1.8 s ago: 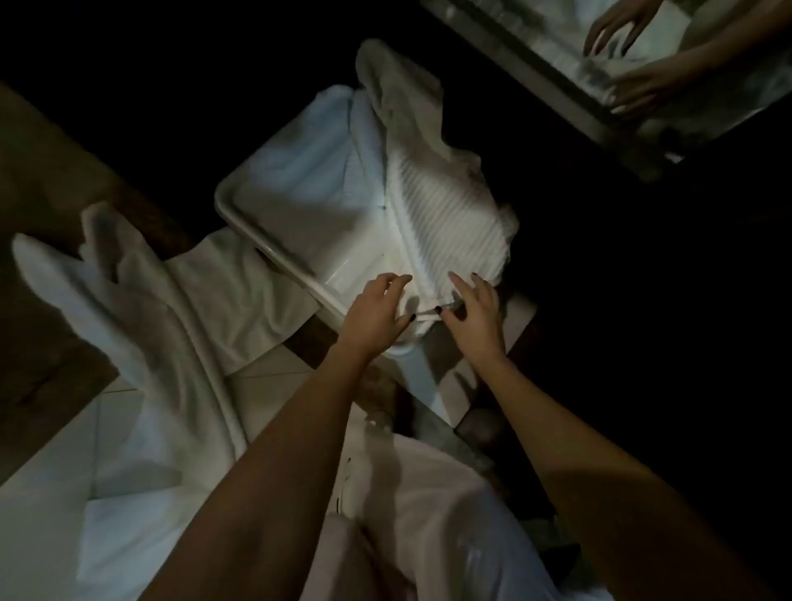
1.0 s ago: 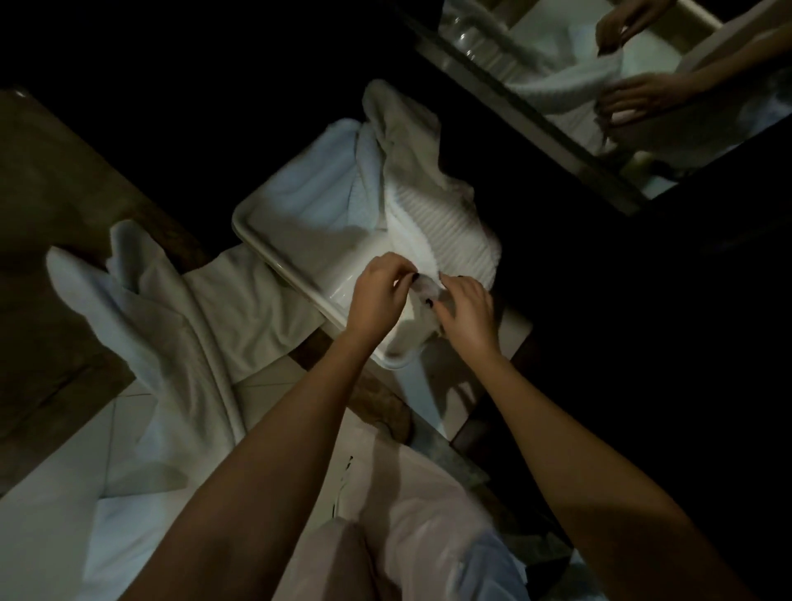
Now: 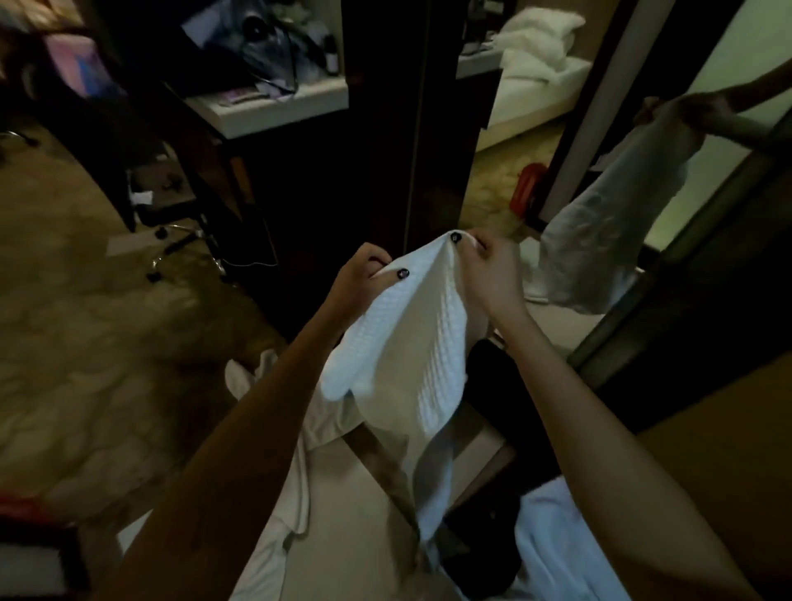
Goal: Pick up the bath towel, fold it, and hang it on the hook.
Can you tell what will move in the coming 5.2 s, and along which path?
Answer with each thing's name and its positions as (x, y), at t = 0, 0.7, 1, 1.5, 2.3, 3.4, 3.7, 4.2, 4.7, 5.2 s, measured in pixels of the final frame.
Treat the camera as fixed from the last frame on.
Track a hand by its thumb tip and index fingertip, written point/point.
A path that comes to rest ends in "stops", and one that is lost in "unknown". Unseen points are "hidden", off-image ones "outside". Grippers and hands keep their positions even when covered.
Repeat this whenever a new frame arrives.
white waffle-textured bath towel: (408, 359) (567, 591) outside outside outside outside outside hidden outside outside
left hand: (402, 273)/(390, 268) (475, 548)/(479, 571) outside outside unknown
right hand: (463, 236)/(457, 252) (763, 538)/(744, 553) outside outside unknown

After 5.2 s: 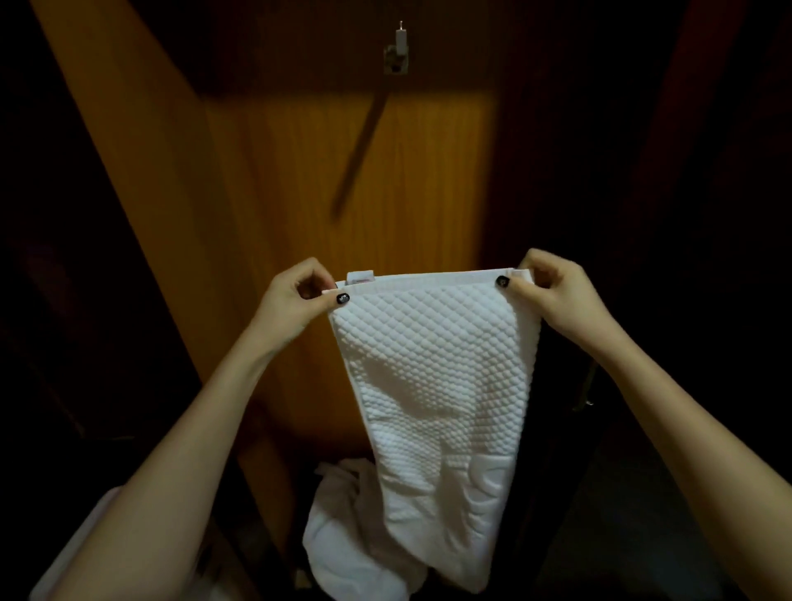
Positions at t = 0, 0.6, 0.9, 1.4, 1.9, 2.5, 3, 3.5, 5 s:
white waffle-textured bath towel: (439, 415) (438, 448) (427, 444) (450, 451) (434, 431) (443, 398) (479, 364) (438, 354) (467, 362)
left hand: (344, 296)/(334, 288) (406, 332)/(400, 338) (427, 312)/(415, 310) (424, 310)/(430, 299) (408, 295)/(396, 271) (404, 286)/(406, 266) (460, 245)/(469, 226) (400, 164)/(358, 123) (426, 306)/(433, 294)
right hand: (501, 275)/(516, 287) (512, 353)/(492, 346) (462, 340)/(456, 332) (430, 318)/(440, 321) (471, 314)/(474, 299) (452, 242)/(470, 230) (543, 202)/(548, 154) (458, 279)/(456, 245) (495, 250)/(494, 221)

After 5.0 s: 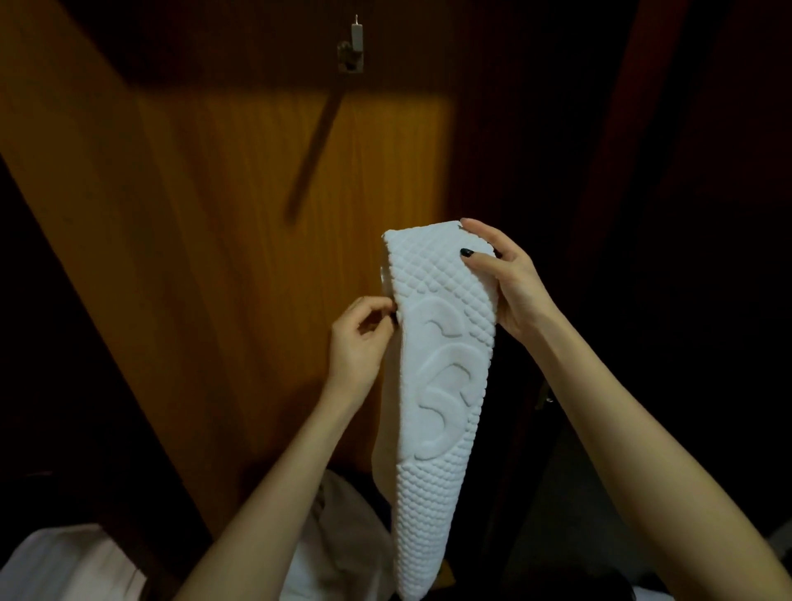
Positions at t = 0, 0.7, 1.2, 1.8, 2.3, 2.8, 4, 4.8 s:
white waffle-textured bath towel: (436, 372) (401, 381) (433, 383) (461, 348) (475, 345) (494, 332) (473, 347) (364, 110)
left hand: (392, 316)/(398, 303) (406, 272)/(408, 266) (402, 354)/(378, 293) (430, 362)/(415, 364) (436, 360)/(421, 367) (467, 399)/(449, 408) (421, 407)/(430, 393) (254, 151)/(260, 117)
right hand: (460, 256)/(458, 226) (446, 286)/(465, 240) (451, 259)/(445, 235) (508, 196)/(491, 167) (545, 194)/(536, 170) (557, 195)/(547, 171) (527, 195)/(538, 176) outside

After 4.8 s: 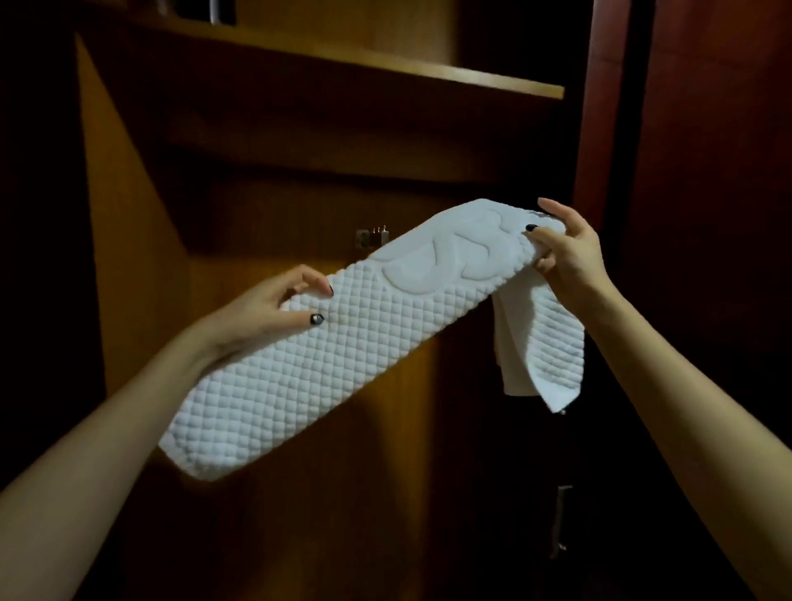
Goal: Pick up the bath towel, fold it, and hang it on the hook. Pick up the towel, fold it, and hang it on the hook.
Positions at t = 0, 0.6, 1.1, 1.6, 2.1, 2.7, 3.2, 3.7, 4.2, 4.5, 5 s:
white waffle-textured bath towel: (402, 291) (351, 209) (351, 227) (352, 308) (370, 307) (369, 297) (374, 288) (371, 302) (380, 355) (380, 355) hidden
left hand: (326, 319)/(333, 298) (292, 210)/(287, 200) unknown
right hand: (526, 234)/(534, 202) (449, 182)/(451, 172) (415, 219)/(414, 217) (409, 266)/(402, 262) (398, 281)/(384, 252) (387, 321)/(379, 293) (381, 369)/(379, 331) (385, 399)/(385, 361) (377, 548)/(380, 495) outside outside

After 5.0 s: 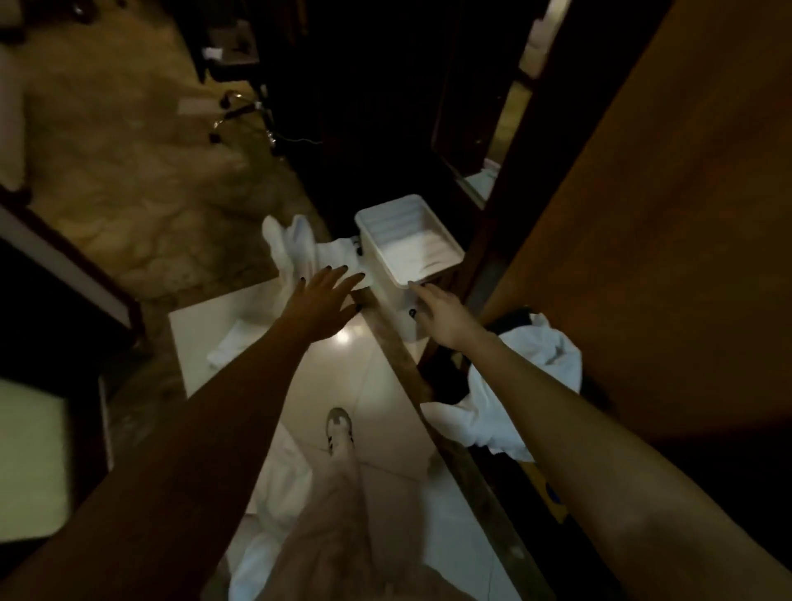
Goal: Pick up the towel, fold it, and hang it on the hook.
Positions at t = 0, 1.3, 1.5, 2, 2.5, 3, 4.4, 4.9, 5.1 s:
small white towel with blue emblem: (339, 259) (339, 259) (337, 265) (332, 264) (338, 256) (314, 196) (754, 432) outside outside
left hand: (359, 304)/(359, 268) (327, 292)/(323, 285) (328, 292)/(325, 288) (332, 287)/(327, 280) (320, 251)/(323, 252) (283, 156)/(285, 163) (753, 321)/(762, 314) outside outside
right hand: (411, 313)/(411, 283) (347, 288)/(345, 280) (346, 290)/(344, 284) (341, 280)/(339, 280) (344, 250)/(343, 247) (355, 188)/(361, 201) outside outside outside

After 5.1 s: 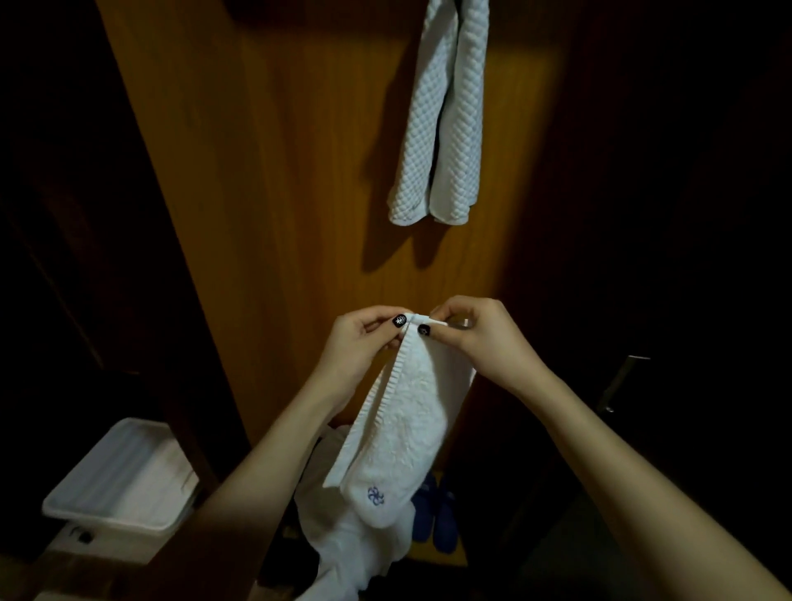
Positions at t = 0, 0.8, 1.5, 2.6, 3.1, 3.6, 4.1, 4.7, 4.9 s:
small white towel with blue emblem: (406, 421) (432, 351) (447, 349) (473, 395) (449, 374) (441, 390) (455, 356) (448, 368) (449, 359)
left hand: (401, 320)/(415, 312) (420, 238)/(430, 233) (414, 277)/(421, 264) (420, 285)/(428, 282) (432, 305)/(437, 281) (428, 272)/(431, 243) (439, 269)/(447, 249) (436, 251)/(437, 248) (441, 245)/(443, 236)
right hand: (419, 323)/(425, 329) (466, 280)/(483, 283) (493, 277)/(501, 281) (505, 308)/(524, 303) (455, 338)/(453, 329) (448, 280)/(460, 284) (462, 262)/(468, 264) (478, 276)/(487, 276) (482, 260)/(487, 261)

